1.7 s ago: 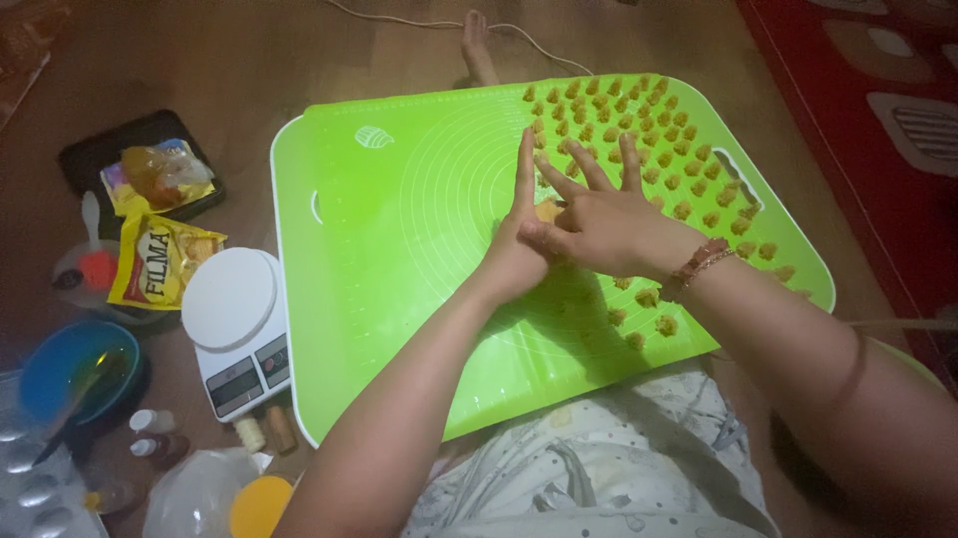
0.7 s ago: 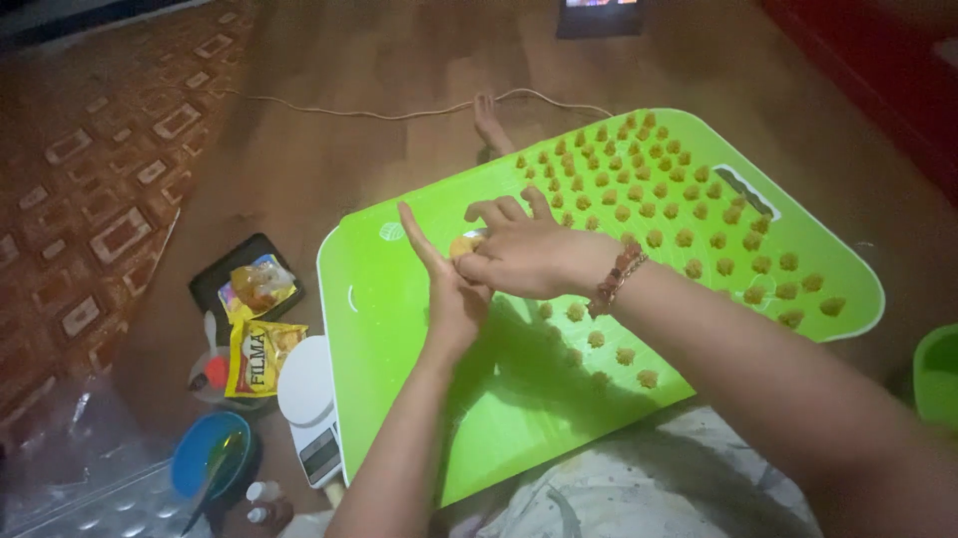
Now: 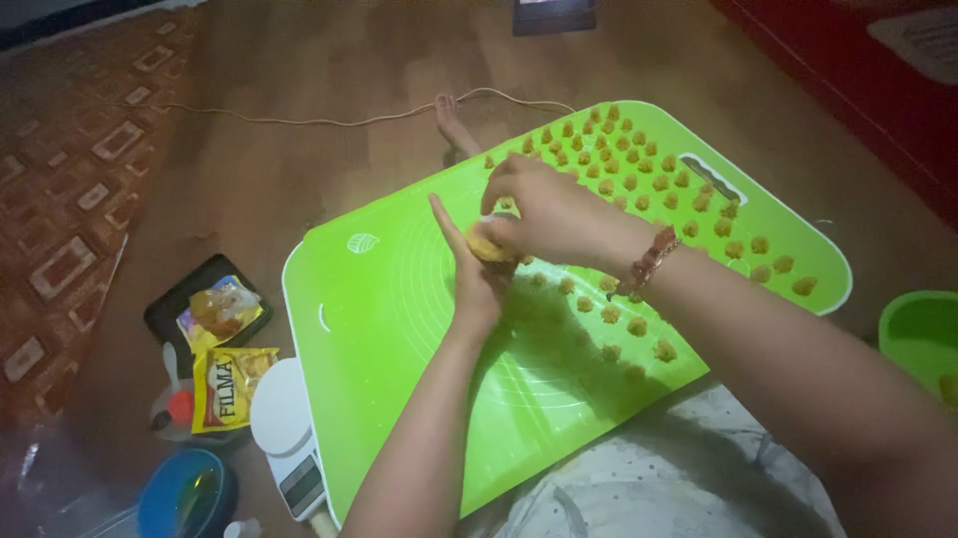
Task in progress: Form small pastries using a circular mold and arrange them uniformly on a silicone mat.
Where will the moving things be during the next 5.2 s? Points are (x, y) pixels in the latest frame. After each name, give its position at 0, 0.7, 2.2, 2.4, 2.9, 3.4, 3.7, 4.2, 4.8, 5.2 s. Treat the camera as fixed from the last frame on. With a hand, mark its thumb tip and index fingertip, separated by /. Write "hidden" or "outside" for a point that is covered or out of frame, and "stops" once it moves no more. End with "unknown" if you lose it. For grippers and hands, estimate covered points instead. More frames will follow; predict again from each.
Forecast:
small metal pastry mold with dough: (491, 242) (506, 245) (512, 242) (513, 245) (510, 244) (507, 245) (504, 243) (501, 244) (502, 241) (493, 232)
left hand: (514, 237)/(429, 209) (532, 260)/(450, 204) (543, 272)/(511, 219) (540, 272)/(509, 222) (531, 262)/(515, 225) (529, 270)/(509, 230) (530, 272)/(511, 230) (532, 272)/(507, 225) (531, 272)/(507, 221) (522, 264)/(499, 213)
right hand: (488, 228)/(487, 225) (539, 235)/(523, 245) (495, 271)/(508, 240) (498, 274)/(515, 246) (489, 260)/(539, 267) (478, 254)/(523, 258) (474, 254)/(520, 265) (471, 250)/(513, 258) (467, 258)/(509, 253) (455, 246)/(500, 242)

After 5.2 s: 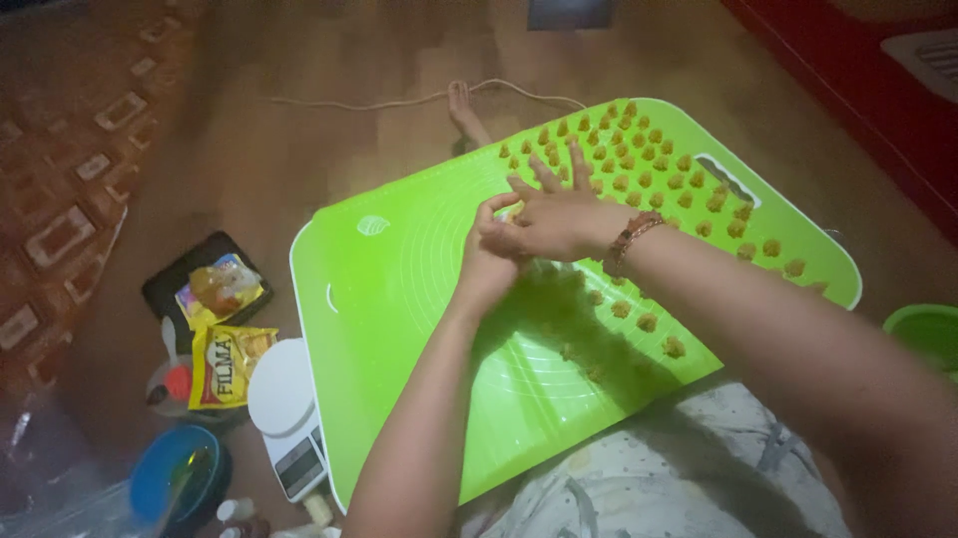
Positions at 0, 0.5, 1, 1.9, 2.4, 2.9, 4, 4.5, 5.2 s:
small metal pastry mold with dough: (507, 221) (462, 185) (501, 208) (513, 211) (512, 214) (511, 213) (510, 210) (512, 207) (500, 195)
left hand: (535, 256)/(515, 202) (489, 202)/(475, 168) (529, 225)/(499, 185) (544, 228)/(516, 186) (539, 234)/(515, 192) (535, 242)/(518, 197) (535, 239)/(522, 200) (534, 236)/(525, 197) (530, 229)/(515, 186)
right hand: (473, 232)/(514, 232) (420, 200)/(458, 201) (515, 188)/(514, 179) (505, 209)/(520, 207) (507, 232)/(519, 221) (483, 216)/(525, 237) (488, 210)/(524, 227) (486, 211)/(517, 222) (468, 202)/(511, 214)

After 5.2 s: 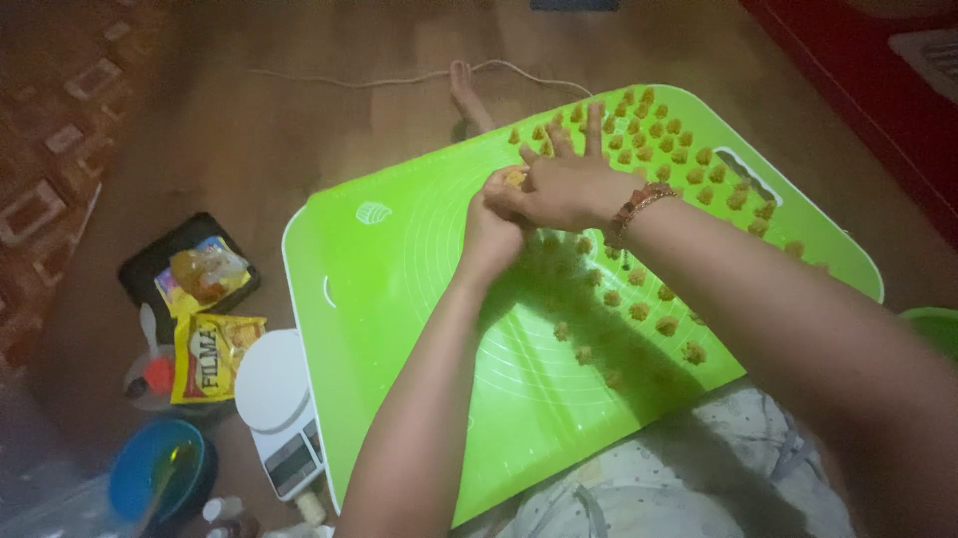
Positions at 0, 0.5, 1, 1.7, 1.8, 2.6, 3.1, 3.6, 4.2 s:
small metal pastry mold with dough: (513, 184) (493, 165) (473, 143) (500, 195) (494, 201) (507, 194) (507, 194) (508, 188) (509, 183)
left hand: (544, 222)/(530, 175) (513, 189)/(499, 158) (494, 177)/(467, 133) (518, 214)/(514, 190) (508, 220)/(508, 200) (531, 212)/(523, 190) (520, 216)/(509, 185) (526, 209)/(524, 180) (518, 212)/(533, 187)
right hand: (483, 192)/(524, 205) (469, 164)/(499, 170) (448, 122)/(495, 177) (527, 185)/(502, 175) (512, 188)/(475, 174) (537, 164)/(526, 167) (514, 198)/(533, 204) (486, 197)/(526, 210) (494, 181)/(522, 206)

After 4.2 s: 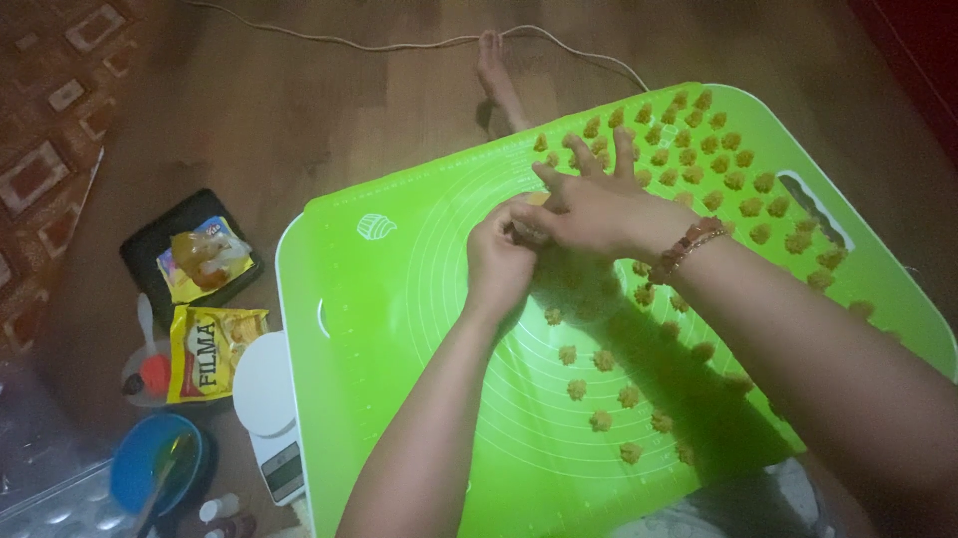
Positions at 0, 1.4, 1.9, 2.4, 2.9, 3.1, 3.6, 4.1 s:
small metal pastry mold with dough: (530, 211) (524, 207) (520, 191) (473, 180) (474, 188) (488, 198) (475, 186) (516, 194)
left hand: (538, 245)/(558, 220) (529, 228)/(551, 216) (527, 214)/(537, 178) (502, 201)/(497, 174) (508, 204)/(489, 189) (519, 218)/(500, 184) (498, 216)/(480, 171) (534, 219)/(522, 183)
right hand: (512, 213)/(543, 236) (500, 213)/(543, 227) (481, 207)/(550, 241) (472, 193)/(488, 197) (477, 211)/(469, 154) (520, 215)/(473, 177) (494, 202)/(490, 205) (541, 219)/(523, 193)

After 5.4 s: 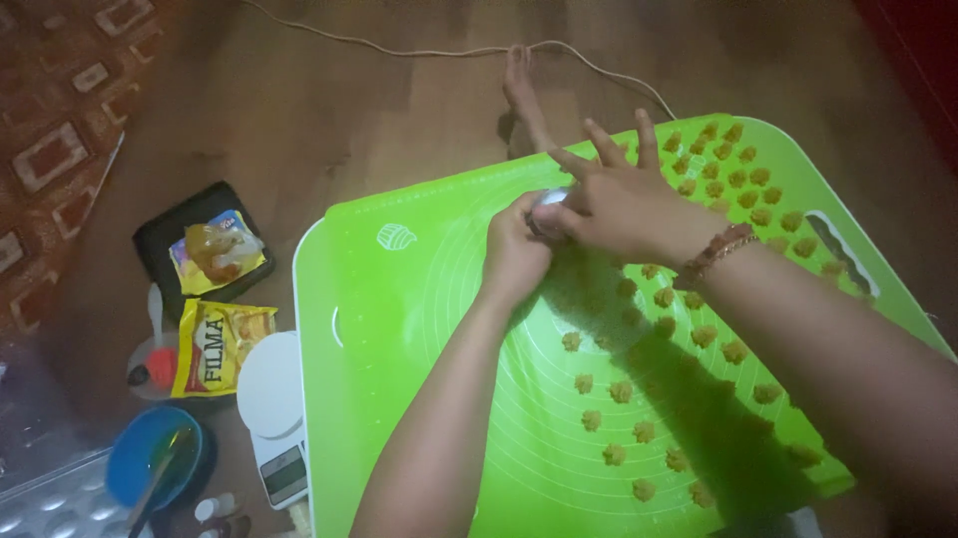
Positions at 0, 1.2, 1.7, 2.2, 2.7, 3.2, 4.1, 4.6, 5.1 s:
small metal pastry mold with dough: (549, 209) (550, 204) (552, 203) (511, 184) (540, 256) (792, 355) outside outside outside
left hand: (561, 233)/(571, 200) (556, 223)/(567, 194) (555, 223)/(566, 192) (532, 204)/(528, 163) (594, 290)/(573, 254) (886, 436)/(841, 326) outside outside outside
right hand: (533, 215)/(571, 237) (522, 209)/(558, 239) (522, 209)/(562, 243) (514, 195)/(515, 230) (548, 287)/(581, 269) (935, 492)/outside outside outside outside

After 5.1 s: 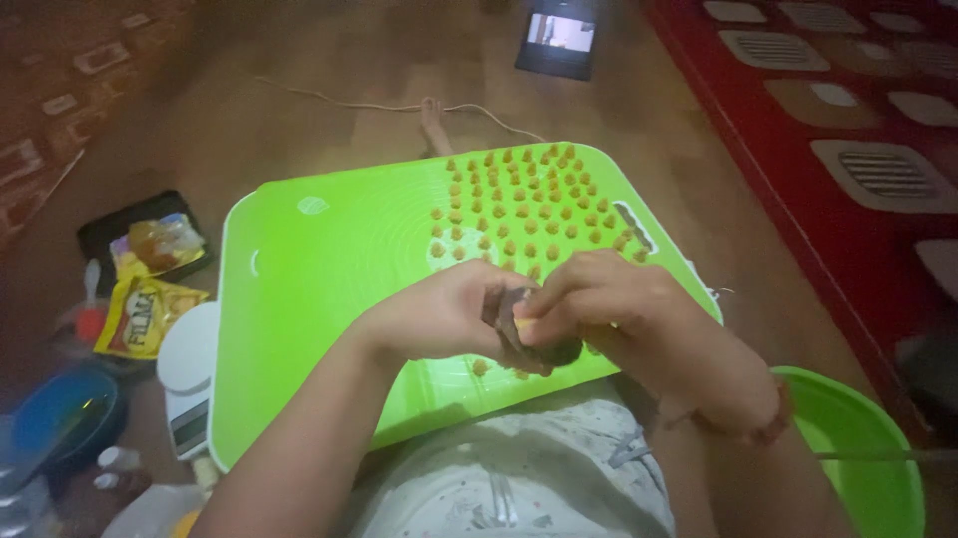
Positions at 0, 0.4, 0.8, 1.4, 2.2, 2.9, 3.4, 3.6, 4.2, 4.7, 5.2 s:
small metal pastry mold with dough: (531, 321) (448, 295) (452, 343) (456, 358) (442, 351) (442, 346) (436, 339) (433, 326) (445, 333) (444, 336) (420, 307)
left hand: (540, 370)/(535, 344) (472, 330)/(479, 298) (462, 376)/(469, 349) (470, 384)/(468, 366) (468, 378)/(447, 364) (466, 375)/(453, 357) (462, 365)/(454, 350) (459, 352)/(457, 338) (460, 359)/(459, 349) (460, 354)/(455, 347) (422, 325)/(438, 311)
right hand: (542, 344)/(526, 343) (492, 298)/(450, 267) (460, 378)/(465, 369) (448, 383)/(466, 396) (412, 358)/(421, 315) (400, 356)/(412, 298) (392, 345)/(410, 288) (385, 349)/(447, 382) (394, 358)/(464, 392) (404, 361)/(472, 389) (376, 329)/(406, 338)

